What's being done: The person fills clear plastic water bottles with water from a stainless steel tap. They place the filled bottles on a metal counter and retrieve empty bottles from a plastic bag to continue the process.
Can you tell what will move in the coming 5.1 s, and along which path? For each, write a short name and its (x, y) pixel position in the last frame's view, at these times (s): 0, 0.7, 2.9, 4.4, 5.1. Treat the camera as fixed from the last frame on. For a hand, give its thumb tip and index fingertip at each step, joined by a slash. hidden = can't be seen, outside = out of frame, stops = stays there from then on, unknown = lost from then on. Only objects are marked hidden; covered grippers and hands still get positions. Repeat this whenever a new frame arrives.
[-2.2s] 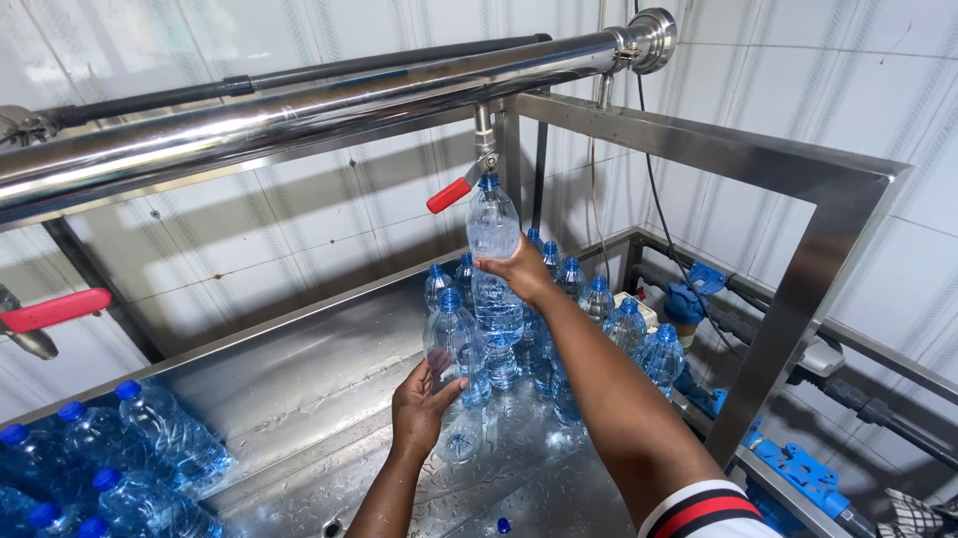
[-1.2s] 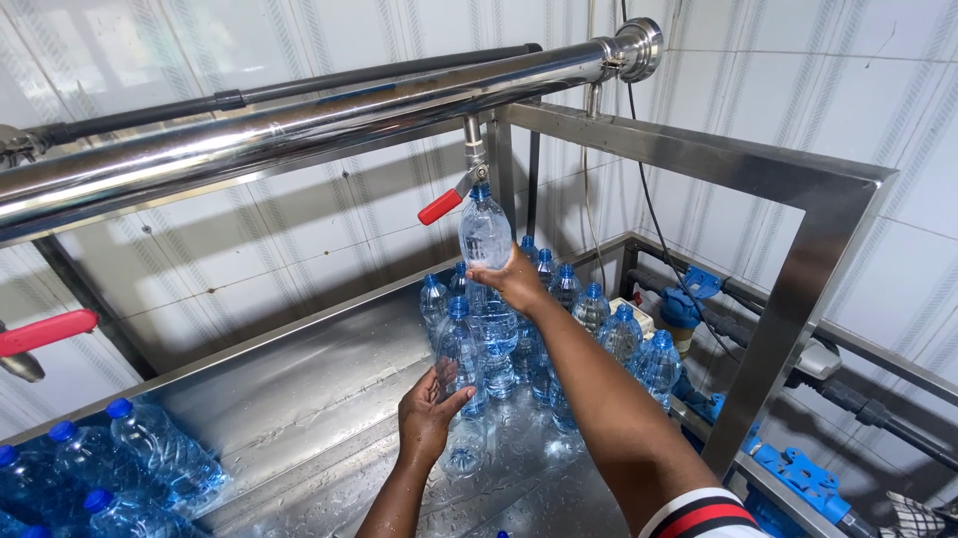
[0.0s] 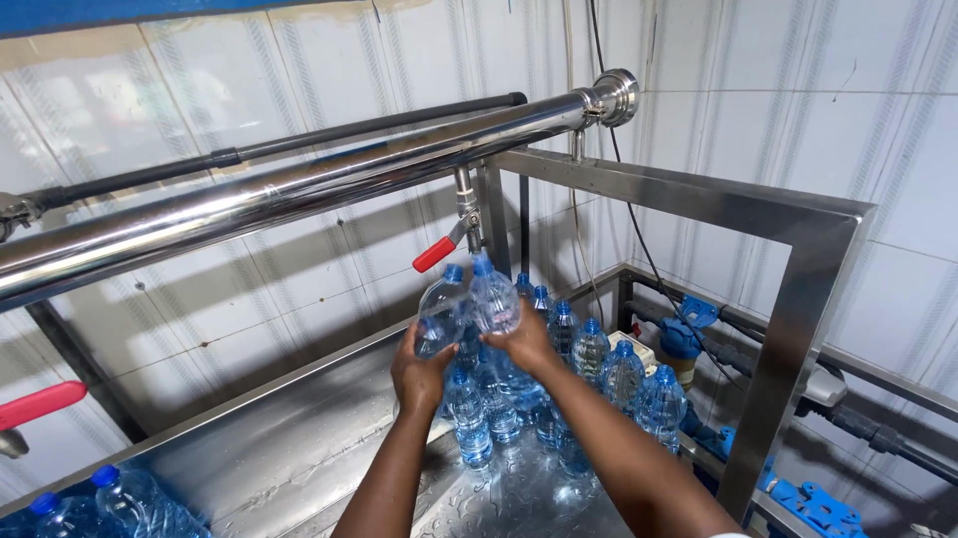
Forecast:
clear plastic bottle with blue neck: (500, 326) (520, 413) (528, 420) stops
clear plastic bottle with blue neck: (445, 332) (492, 317) (491, 340) (498, 313) (500, 312)
left hand: (455, 347)/(417, 323) (507, 305)/(475, 282) (505, 302)/(505, 296) (521, 309)/(478, 290) (523, 311)/(492, 296)
right hand: (474, 342)/(499, 308) (502, 441)/(547, 413) outside outside (498, 311)/(517, 270)

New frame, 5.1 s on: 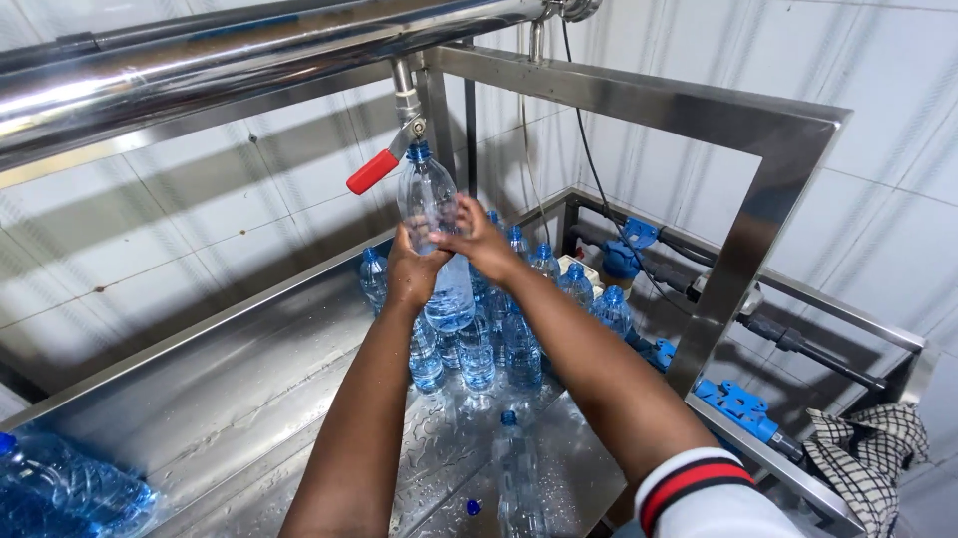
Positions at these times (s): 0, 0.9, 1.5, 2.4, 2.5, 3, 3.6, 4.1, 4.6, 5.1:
clear plastic bottle with blue neck: (436, 242) (433, 243) (434, 245) (431, 246) (432, 245) (430, 245) (432, 243) (434, 243) (442, 239) (510, 301)
clear plastic bottle with blue neck: (516, 478) (484, 457) (361, 398) (316, 420) (317, 418) (319, 417) (345, 411) (382, 367) (380, 277) (429, 236)
left hand: (460, 240)/(427, 225) (501, 468)/(488, 465) (384, 414)/(354, 370) (353, 406)/(337, 384) (355, 409)/(335, 384) (363, 403)/(339, 379) (379, 400)/(349, 380) (407, 372)/(371, 344) (400, 285)/(349, 264) (447, 241)/(401, 217)
right hand: (433, 241)/(454, 196) (416, 242)/(440, 217) (415, 243)/(441, 215) (403, 247)/(437, 222) (408, 247)/(437, 226) (409, 244)/(436, 227) (405, 243)/(432, 224) (412, 245)/(450, 213) (414, 243)/(436, 212) (480, 314)/(514, 276)

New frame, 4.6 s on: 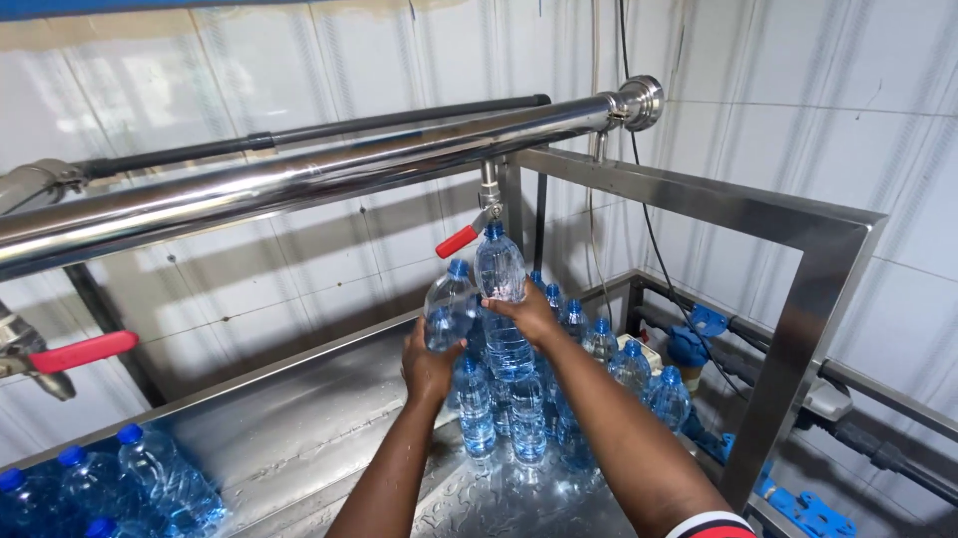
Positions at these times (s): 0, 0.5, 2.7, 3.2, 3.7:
clear plastic bottle with blue neck: (504, 303) (563, 369) (567, 442) stops
clear plastic bottle with blue neck: (449, 329) (494, 302) hidden hidden (520, 330)
left hand: (464, 341)/(422, 318) (510, 306)/(471, 282) unknown
right hand: (480, 305)/(502, 280) (534, 378)/(570, 346) outside outside outside

